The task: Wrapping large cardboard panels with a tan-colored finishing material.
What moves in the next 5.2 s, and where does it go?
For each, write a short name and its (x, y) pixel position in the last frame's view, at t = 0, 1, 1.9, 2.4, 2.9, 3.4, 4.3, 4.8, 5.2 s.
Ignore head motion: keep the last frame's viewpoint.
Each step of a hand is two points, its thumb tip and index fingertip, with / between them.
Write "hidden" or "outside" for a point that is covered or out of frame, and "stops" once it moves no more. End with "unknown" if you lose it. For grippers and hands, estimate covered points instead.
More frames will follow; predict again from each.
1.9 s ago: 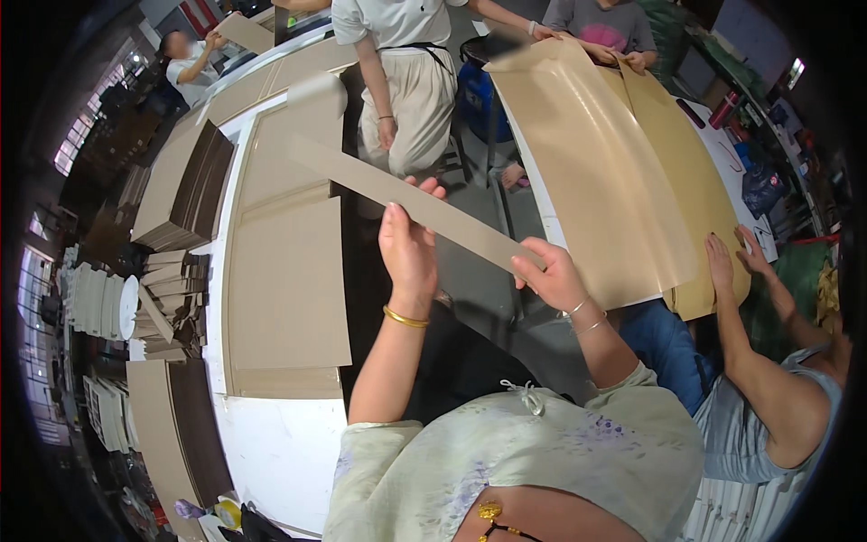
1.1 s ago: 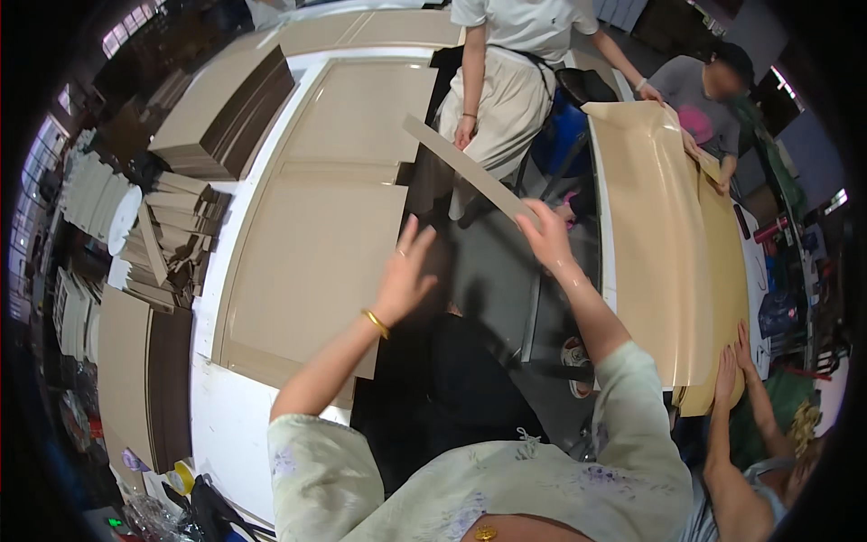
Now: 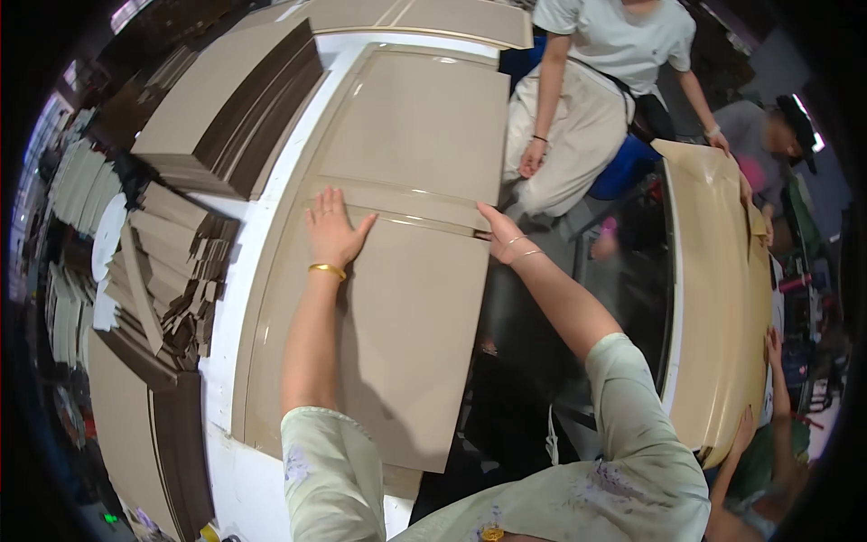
tan finishing sheet: (714, 298) (698, 321) (688, 304) (725, 318) (678, 383) (636, 331) (591, 380) (496, 332) (484, 312)
left hand: (373, 218)/(336, 191) (536, 435)/(524, 438) (534, 462)/(540, 450) (567, 468)/(573, 461) outside outside outside outside outside
right hand: (481, 206)/(473, 212) (676, 438)/(670, 438) (721, 427)/(720, 443) (738, 440)/(735, 442) outside outside (502, 471)/(485, 447) (537, 452)/(517, 439) (552, 455)/(540, 445)

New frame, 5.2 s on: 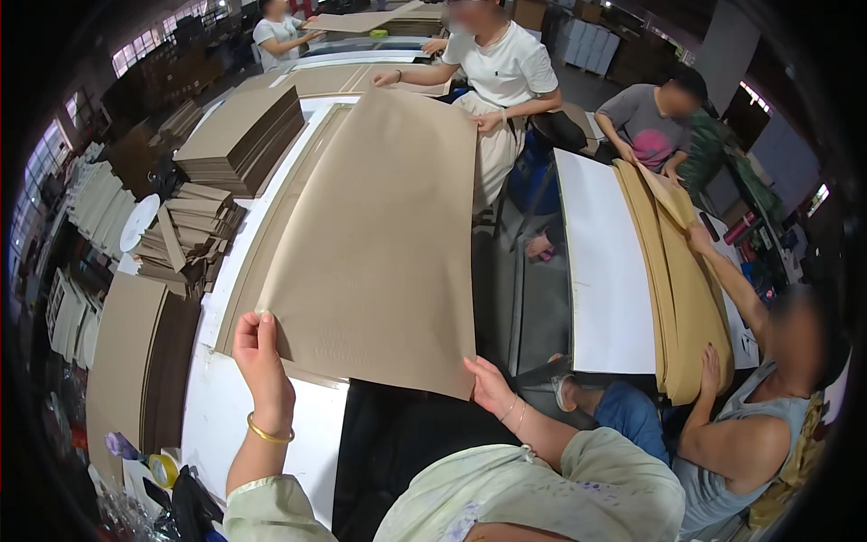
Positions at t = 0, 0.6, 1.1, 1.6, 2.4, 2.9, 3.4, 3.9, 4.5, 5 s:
tan finishing sheet: (386, 230) (341, 251) (313, 253) (317, 250) (318, 250) (318, 244) (321, 245) (323, 250) (329, 264) (327, 266)
left hand: (266, 314)/(269, 321) (239, 327)/(239, 329) (236, 328)/(227, 331) stops
right hand: (468, 358)/(457, 353) (434, 353)/(434, 354) (404, 337)/(409, 339) (403, 328)/(409, 330) (396, 332)/(401, 333) (392, 337)/(399, 338) (391, 341)/(396, 343) (388, 342)/(393, 345) (396, 350)/(401, 350) (344, 291)/(326, 264)

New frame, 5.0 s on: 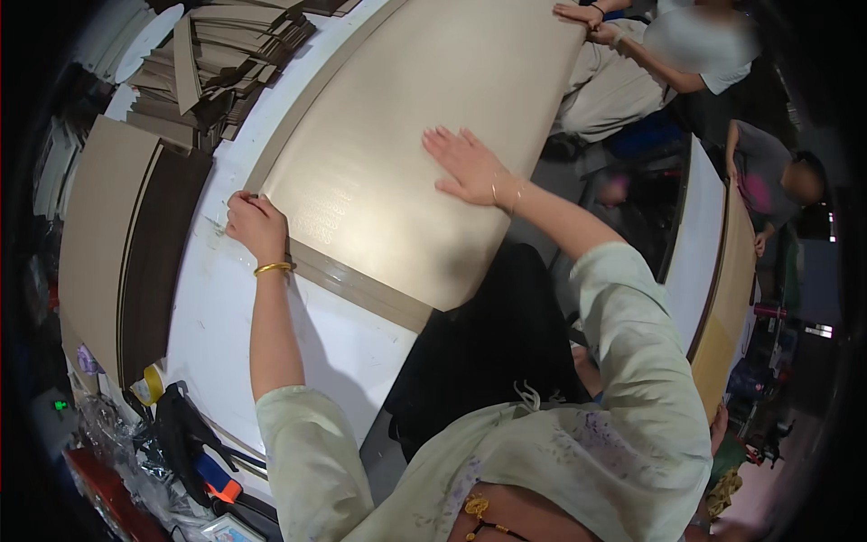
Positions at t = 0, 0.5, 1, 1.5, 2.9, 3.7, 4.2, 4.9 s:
tan finishing sheet: (427, 142) (418, 138) (438, 116) (439, 112) (420, 127) (433, 107) (453, 94) (445, 80)
left hand: (261, 198)/(246, 193) (260, 201)/(245, 197) (261, 204)/(247, 199) (260, 210)/(244, 205) (262, 206)/(250, 203) (258, 205)/(247, 201) (252, 208)/(242, 201) (242, 206)/(222, 194)
right hand: (440, 185)/(427, 140) (400, 194)/(382, 149) (342, 187)/(343, 139) (382, 104)/(409, 74) (364, 216)/(346, 170) (334, 135)/(344, 99) (403, 145)/(414, 107) (729, 251)/(723, 232)

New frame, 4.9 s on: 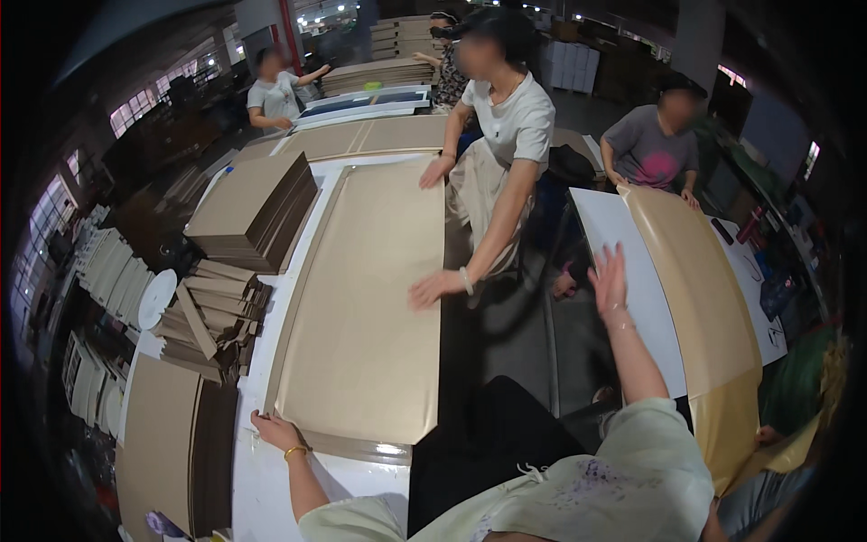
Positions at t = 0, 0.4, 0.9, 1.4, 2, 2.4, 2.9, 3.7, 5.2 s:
tan finishing sheet: (368, 291) (438, 233) (383, 108) (383, 108) (383, 108) (383, 108) (383, 108) hidden hidden
large cardboard panel: (156, 440) (156, 440) (156, 440) (156, 440) (156, 440) (156, 440) (156, 440) (160, 440) (378, 366)
left hand: (269, 416)/(253, 409) (292, 428)/(274, 419) (289, 429)/(272, 423) (286, 427)/(270, 421) (290, 425)/(272, 419) (287, 427)/(269, 422) (288, 428)/(270, 423) (187, 471)/(159, 471) (357, 387)/(331, 371)
right hand: (621, 251)/(616, 241) (460, 372)/(467, 342) (397, 409)/(383, 387) (394, 408)/(382, 387) (400, 394)/(378, 364) (472, 539)/(442, 539) (407, 423)/(364, 434) (392, 405)/(382, 373) (439, 356)/(435, 354)

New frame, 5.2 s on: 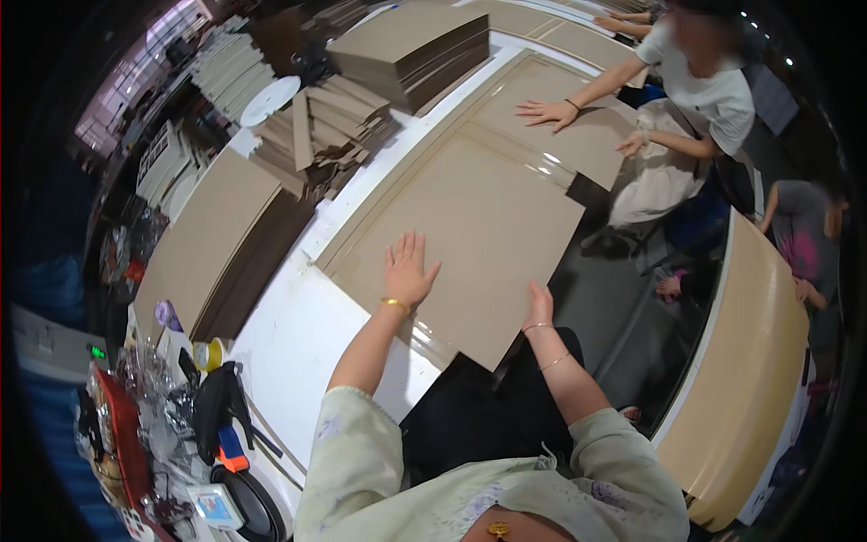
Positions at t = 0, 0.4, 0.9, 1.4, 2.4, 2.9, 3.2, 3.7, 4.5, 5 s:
large cardboard panel: (467, 253) (463, 243) (475, 238) (489, 240) (470, 230) stops
narrow cardboard strip: (301, 130) (301, 130) (301, 130) (301, 130) (296, 129) (275, 120) (482, 123) (552, 168) (527, 163) (531, 158)
left hand: (436, 264)/(419, 235) (432, 248)/(416, 219) (450, 221)/(433, 193) (489, 170)/(473, 144) (308, 162)/(292, 164) (298, 155)/(296, 158) (493, 185)/(488, 186) (535, 176)/(525, 155) unknown
right hand: (531, 279)/(528, 274) (526, 266)/(525, 261) (519, 269)/(516, 265) (516, 283)/(516, 278) (612, 352)/(625, 341) (590, 326)/(603, 312) (545, 257)/(558, 238) (592, 199)/(589, 208) (587, 180)/(567, 188) (618, 386)/(622, 386)

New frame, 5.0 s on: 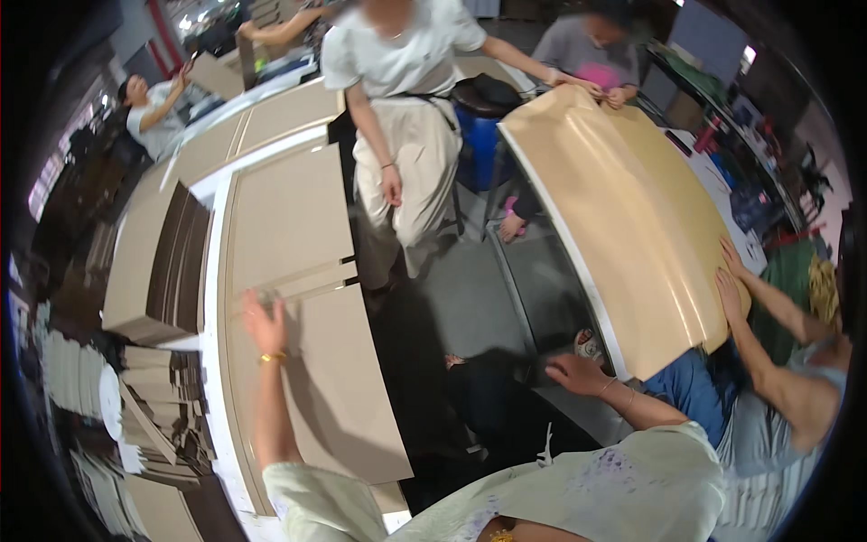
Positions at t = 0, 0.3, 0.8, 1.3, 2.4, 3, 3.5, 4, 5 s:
tan finishing sheet: (616, 224) (616, 224) (622, 248) (598, 240) (531, 337) (451, 329) (420, 335) (386, 332) (353, 360)
left hand: (280, 302)/(252, 288) (493, 407)/(486, 372) (450, 423)/(433, 409) (406, 448)/(400, 446) (522, 522)/(489, 499) (422, 506)/(413, 508) (378, 513)/(377, 519) (330, 530)/(325, 538) (278, 481)/(288, 488)
right hand: (546, 372)/(551, 361) (501, 408)/(510, 388) (707, 338)/(716, 337) (702, 316)/(712, 339) (529, 522)/(545, 517) (460, 526)/(473, 526) (423, 536)/(431, 520) (504, 424)/(500, 411) (480, 453)/(483, 454)

